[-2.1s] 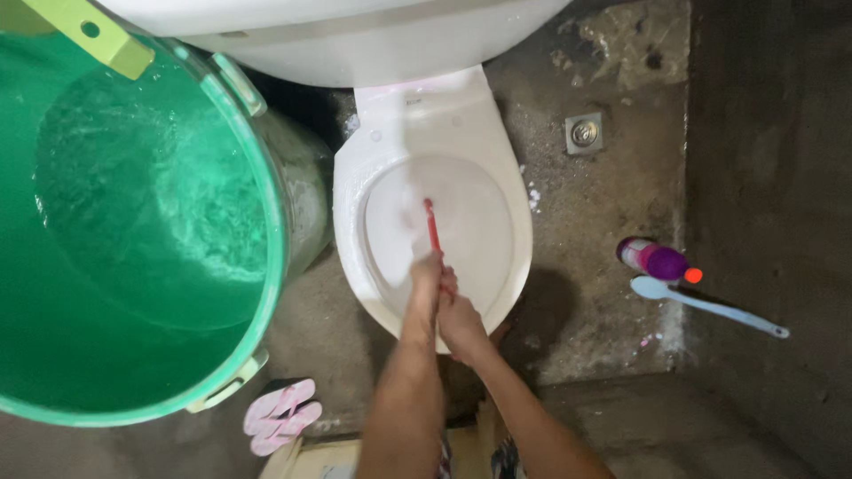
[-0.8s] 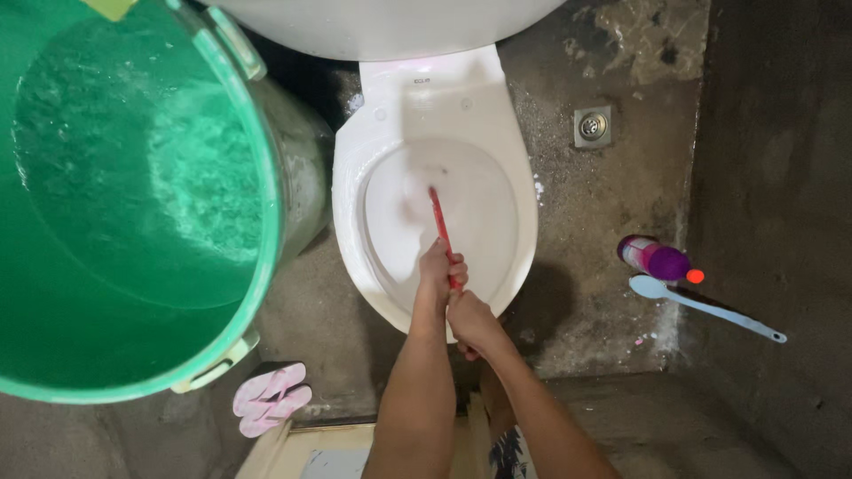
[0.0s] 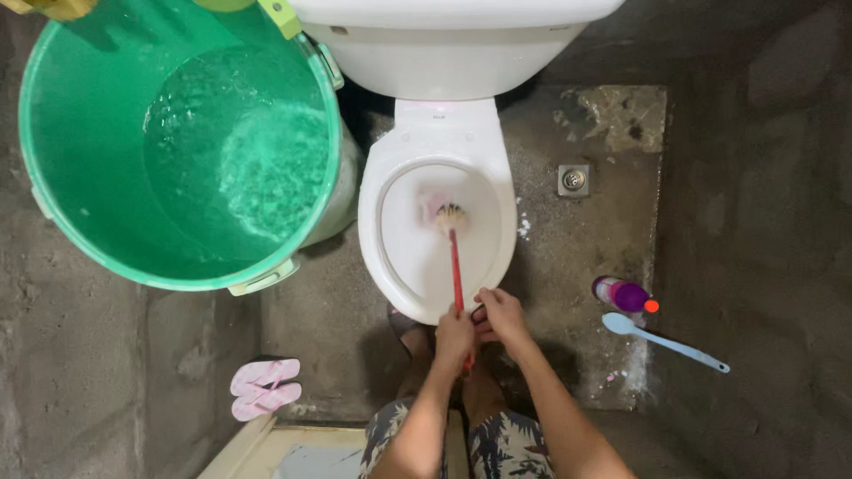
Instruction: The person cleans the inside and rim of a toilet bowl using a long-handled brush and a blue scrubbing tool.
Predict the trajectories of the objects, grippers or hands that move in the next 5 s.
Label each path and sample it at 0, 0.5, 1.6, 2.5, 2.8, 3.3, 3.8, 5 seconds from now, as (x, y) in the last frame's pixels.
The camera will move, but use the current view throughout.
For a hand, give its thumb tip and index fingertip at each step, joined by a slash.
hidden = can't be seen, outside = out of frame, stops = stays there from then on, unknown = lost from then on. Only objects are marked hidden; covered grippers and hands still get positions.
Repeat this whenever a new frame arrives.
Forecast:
red-handled toilet brush: (457, 277) (456, 245) (451, 296) (405, 279) (432, 287) (400, 270) (428, 233) (446, 269)
left hand: (467, 305)/(471, 303) (470, 273)/(469, 272) (459, 333)/(450, 331) (395, 317)/(390, 323) (437, 337)/(420, 326) (416, 335)/(388, 310) (440, 253)/(444, 253) (436, 312)/(432, 292)
right hand: (483, 294)/(475, 303) (516, 286)/(506, 296) (526, 280)/(518, 289) (532, 284)/(525, 293) stops

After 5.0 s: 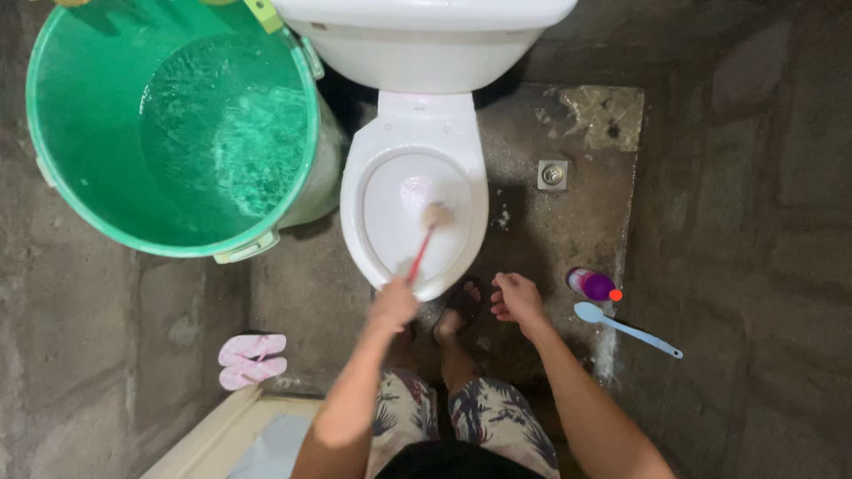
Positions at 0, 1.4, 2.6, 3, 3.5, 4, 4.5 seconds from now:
red-handled toilet brush: (419, 257) (366, 228) (398, 298) (430, 291) (413, 286) (402, 241) (405, 253)
left hand: (406, 296)/(405, 278) (360, 268)/(360, 264) (394, 333)/(391, 334) (448, 315)/(453, 313) (424, 312)/(429, 308) (420, 268)/(408, 266) (430, 294)/(429, 305)
right hand: (500, 278)/(495, 288) (457, 295)/(453, 304) (501, 247)/(499, 256) (492, 249)/(492, 257) (499, 252)/(499, 260) (508, 254)/(507, 264) (509, 253)/(509, 263)

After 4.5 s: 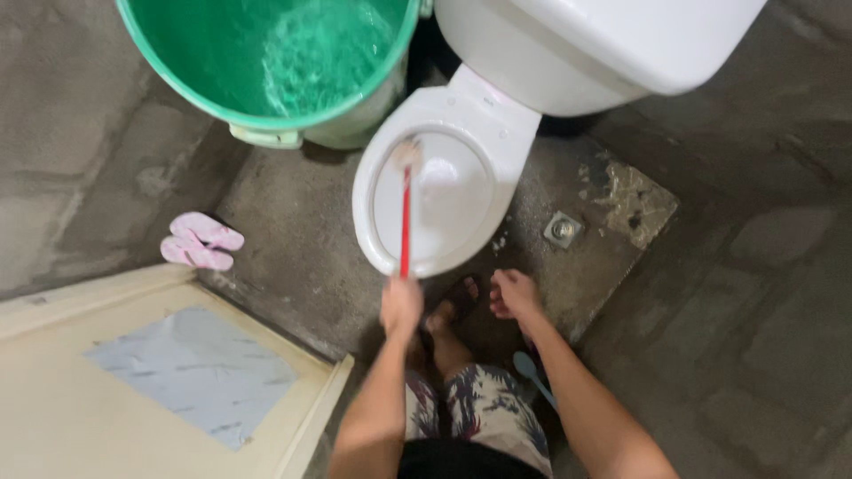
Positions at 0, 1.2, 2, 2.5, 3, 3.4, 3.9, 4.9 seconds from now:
red-handled toilet brush: (405, 226) (384, 198) (398, 188) (392, 180) (419, 211) (384, 231) (425, 223) (354, 211)
left hand: (409, 274)/(401, 283) (350, 238)/(350, 234) (348, 236)/(352, 234) (361, 239)/(362, 236) (404, 255)/(409, 254) (369, 287)/(363, 278) (421, 248)/(429, 257) (313, 265)/(318, 241)
right hand: (497, 274)/(492, 283) (441, 259)/(436, 268) (430, 275)/(422, 283) (447, 271)/(439, 279) (479, 275)/(471, 283) (487, 292)/(479, 299) (475, 294)/(466, 301) (417, 284)/(410, 290)

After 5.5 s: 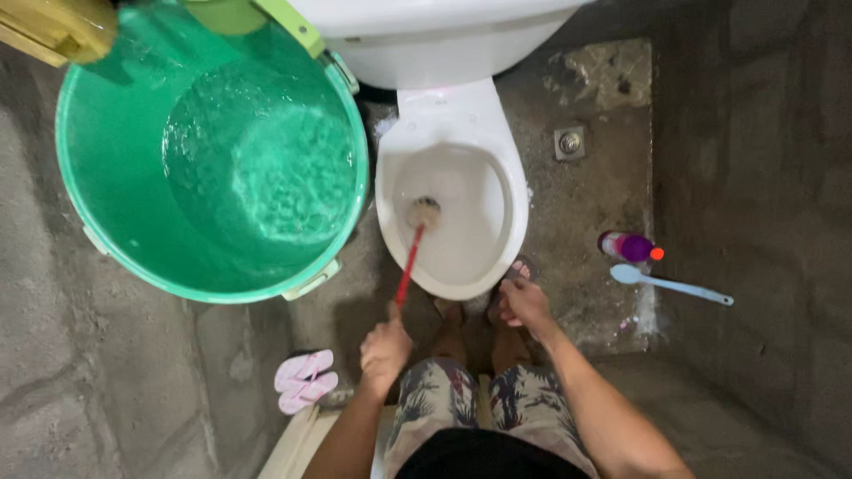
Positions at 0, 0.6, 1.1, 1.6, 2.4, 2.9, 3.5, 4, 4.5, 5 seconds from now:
red-handled toilet brush: (409, 266) (416, 261) (451, 273) (450, 275) (444, 265) (473, 263) (444, 256) (488, 254) (456, 259) (481, 268)
left hand: (401, 334)/(394, 303) (408, 313)/(403, 297) (427, 307)/(423, 296) (443, 304)/(433, 296) (442, 301)/(434, 294) (472, 300)/(468, 302) (465, 297)/(454, 291) (483, 299)/(481, 298) (479, 310)/(465, 276) (469, 312)/(471, 275)
right hand: (503, 281)/(500, 291) (508, 264)/(505, 274) (547, 243)/(545, 252) (559, 230)/(559, 231) (569, 219)/(567, 205) (568, 217)/(566, 207) (575, 222)/(572, 212) (574, 221)/(572, 214) (567, 224)/(565, 217) (568, 226)/(566, 223)

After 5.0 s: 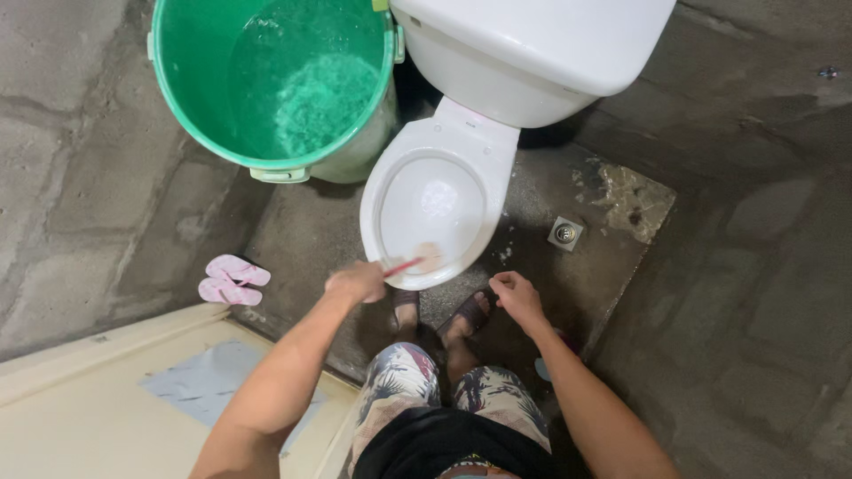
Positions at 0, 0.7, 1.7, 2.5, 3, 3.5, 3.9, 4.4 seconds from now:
red-handled toilet brush: (398, 269) (431, 228) (418, 238) (419, 229) (433, 269) (397, 261) (430, 226) (458, 258)
left hand: (366, 295)/(389, 270) (420, 252)/(425, 257) (419, 264)/(424, 270) (431, 251)/(433, 261) (428, 323)/(424, 316) (399, 317)/(383, 296) (437, 267)/(436, 251) (459, 300)/(457, 294)
right hand: (492, 281)/(495, 280) (476, 285)/(477, 288) (453, 273)/(457, 278) (507, 269)/(509, 272) (518, 282)/(519, 284) stops

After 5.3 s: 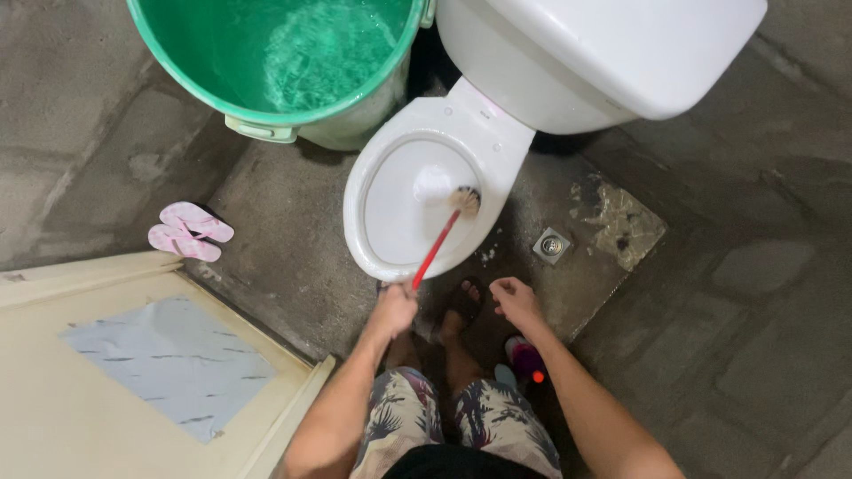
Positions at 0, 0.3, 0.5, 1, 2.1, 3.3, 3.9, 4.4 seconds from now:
red-handled toilet brush: (434, 249) (404, 224) (419, 221) (434, 232) (409, 241) (429, 239) (406, 272) (376, 253)
left hand: (412, 281)/(414, 280) (396, 257)/(400, 246) (415, 256)/(425, 249) (412, 264)/(416, 252) (387, 276)/(387, 265) (410, 280)/(411, 267) (373, 308)/(368, 314) (363, 274)/(375, 254)
right hand: (493, 287)/(494, 289) (489, 288)/(490, 291) (488, 288)/(488, 290) (483, 292)/(483, 293) (494, 307)/(494, 309) (475, 306)/(475, 307) (480, 292)/(480, 293) (490, 287)/(489, 289)

